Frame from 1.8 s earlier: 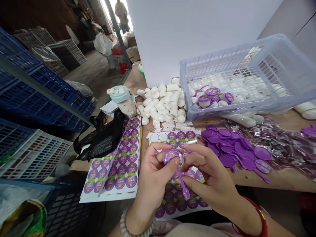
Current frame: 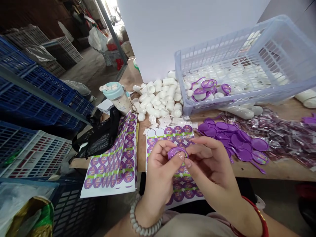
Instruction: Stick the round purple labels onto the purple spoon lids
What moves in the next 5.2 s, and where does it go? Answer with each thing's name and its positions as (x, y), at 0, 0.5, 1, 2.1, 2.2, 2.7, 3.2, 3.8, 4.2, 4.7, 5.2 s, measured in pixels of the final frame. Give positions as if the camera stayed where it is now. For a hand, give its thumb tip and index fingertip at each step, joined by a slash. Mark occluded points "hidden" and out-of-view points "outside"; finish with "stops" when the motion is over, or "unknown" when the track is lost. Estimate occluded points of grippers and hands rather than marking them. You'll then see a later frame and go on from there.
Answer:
purple spoon lid: (177, 153) (176, 155) (176, 156) (185, 166) (189, 171) (224, 191) (217, 171) (270, 150) (262, 157) (261, 159) (261, 159)
purple spoon lid: hidden hidden hidden hidden hidden hidden hidden hidden hidden (259, 144) (233, 152)
round purple label: (177, 153) (176, 155) (177, 156) (186, 165) (189, 169) (218, 186) (215, 170) (266, 150) hidden hidden hidden
left hand: (188, 151)/(175, 148) (185, 154)/(181, 148) (180, 151)/(180, 148) (177, 152)/(190, 146) (178, 155)/(193, 150) (206, 165)/(222, 160) (214, 174)/(205, 157) (191, 165)/(191, 154) (190, 166)/(191, 155) (189, 165)/(191, 156) (199, 154)/(209, 159)
right hand: (187, 158)/(193, 144) (187, 165)/(192, 145) (188, 165)/(194, 145) (196, 167)/(207, 146) (201, 173)/(212, 149) (239, 186)/(241, 161) (223, 173)/(215, 166) (276, 148)/(267, 143) (267, 155)/(262, 150) (259, 143)/(263, 143) (243, 154)/(244, 155)

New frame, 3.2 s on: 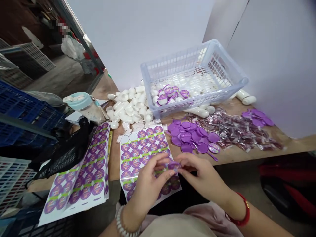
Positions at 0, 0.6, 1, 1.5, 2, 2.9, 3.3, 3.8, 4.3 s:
purple spoon lid: (173, 166) (218, 141) (214, 147) stops
purple spoon lid: hidden hidden hidden (214, 137) (183, 146) (136, 154) (137, 154) (140, 155) (128, 137)
round purple label: (173, 165) (218, 141) hidden hidden hidden hidden hidden hidden hidden
pile of purple spoon lids: (191, 136) (191, 136) (191, 136) (191, 136) (191, 136) (182, 135) (182, 134) (178, 132) (178, 129)
left hand: (172, 169)/(167, 155) (160, 165)/(161, 155) (160, 166)/(161, 155) (159, 165)/(161, 156) (157, 153)/(169, 157) (140, 156)/(140, 153) unknown
right hand: (178, 167)/(172, 162) (222, 139)/(218, 135) (218, 145)/(216, 142) (214, 136)/(217, 136) (189, 147)/(189, 148) (171, 128)/(176, 118) (192, 146)/(192, 119) (183, 148)/(180, 119) (147, 133)/(142, 127)

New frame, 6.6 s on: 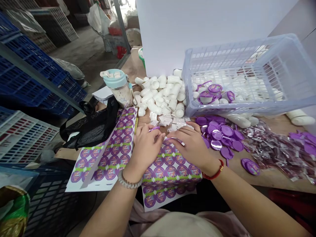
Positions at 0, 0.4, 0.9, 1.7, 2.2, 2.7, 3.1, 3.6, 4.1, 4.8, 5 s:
purple spoon lid: (155, 129) (156, 130) (150, 124) (186, 140) (186, 143) (187, 144) (189, 144) (188, 143) (188, 149) (194, 157) (190, 156)
round purple label: (167, 139) (168, 140) (170, 147) (187, 145) (187, 147) (188, 148) (189, 148) (188, 147) (188, 149) (194, 157) (190, 156)
left hand: (162, 134)/(162, 138) (164, 136)/(162, 141) (160, 130)/(159, 129) (193, 152)/(186, 131) (191, 152)/(185, 132) (193, 153)/(187, 132) (195, 154)/(189, 133) (195, 153)/(190, 133) (195, 155)/(189, 142) (197, 156)/(196, 151) (197, 159)/(194, 150)
right hand: (170, 138)/(169, 139) (169, 139)/(170, 142) (174, 149)/(175, 155) (196, 142)/(192, 144) (196, 143)/(193, 145) (196, 144)/(190, 146) (196, 144)/(193, 147) (195, 144)/(191, 145) (196, 143)/(204, 126) (186, 167)/(194, 142) (188, 163)/(191, 143)

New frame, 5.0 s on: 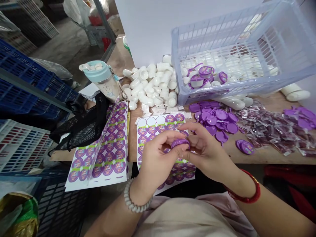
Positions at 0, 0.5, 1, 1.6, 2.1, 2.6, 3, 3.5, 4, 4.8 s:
purple spoon lid: (180, 144) (181, 139) (200, 131) hidden hidden hidden hidden hidden hidden hidden
round purple label: (180, 143) (182, 138) (201, 131) hidden hidden hidden hidden hidden hidden hidden
round purple label: hidden hidden hidden hidden (171, 121) (170, 125) (171, 128) (172, 141) (212, 120) (188, 122)
sheet of purple labels: (166, 153) (166, 153) (166, 153) (171, 153) (171, 154) (171, 155) (172, 157) (171, 157) (170, 153) (173, 148)
left hand: (187, 146)/(184, 137) (187, 139)/(187, 134) (166, 133)/(159, 121) (167, 134)/(159, 120) (169, 127)/(169, 116) (169, 128)/(171, 121) (170, 128)/(173, 126) (166, 128)/(173, 123) (168, 124)/(172, 118) (193, 141)/(194, 128)
right hand: (178, 150)/(180, 130) (181, 145)/(183, 132) (205, 128)/(198, 124) (179, 117)/(178, 105) (177, 120)/(175, 116) (176, 125)/(173, 121) (176, 128)/(174, 127) (182, 135)/(178, 139) (213, 131)/(223, 114) (200, 135)/(188, 131)

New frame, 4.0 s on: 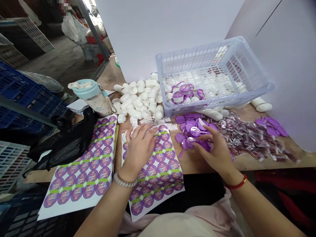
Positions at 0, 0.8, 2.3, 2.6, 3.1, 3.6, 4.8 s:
purple spoon lid: hidden hidden (203, 183) (203, 183) (203, 183) (203, 183) (224, 154)
purple spoon lid: hidden hidden (187, 156) (186, 156) (185, 157) (183, 159) (187, 173)
round purple label: (195, 132) (172, 134) (188, 159) (187, 161) (186, 161) (183, 161) (187, 173)
left hand: (154, 136)/(158, 130) (177, 153)/(177, 140) (193, 168)/(187, 145) (190, 168)/(187, 145) (188, 169)/(188, 147) (190, 166)/(187, 152) (194, 170)/(194, 166)
right hand: (195, 142)/(202, 126) (183, 147)/(171, 143) (195, 159)/(197, 158) (193, 160)/(195, 159) (192, 162)/(193, 161) (190, 164)/(189, 163) (226, 164)/(218, 160)

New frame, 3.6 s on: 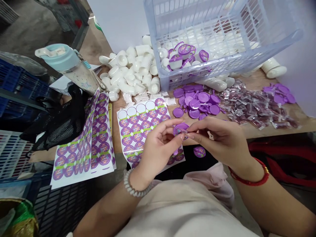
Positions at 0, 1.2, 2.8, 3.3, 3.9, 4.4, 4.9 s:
purple spoon lid: (199, 151) (224, 124) (218, 122) stops
purple spoon lid: (181, 130) (185, 144) hidden (202, 129) (205, 123) (207, 118) (207, 118)
round purple label: (181, 132) (185, 144) hidden (202, 129) hidden hidden hidden
sheet of purple labels: (148, 133) (148, 133) (148, 133) (148, 133) (148, 133) (149, 139) (149, 138)
left hand: (187, 136)/(184, 122) (191, 138)/(191, 135) unknown
right hand: (187, 133)/(187, 133) (225, 134)/(217, 130) unknown

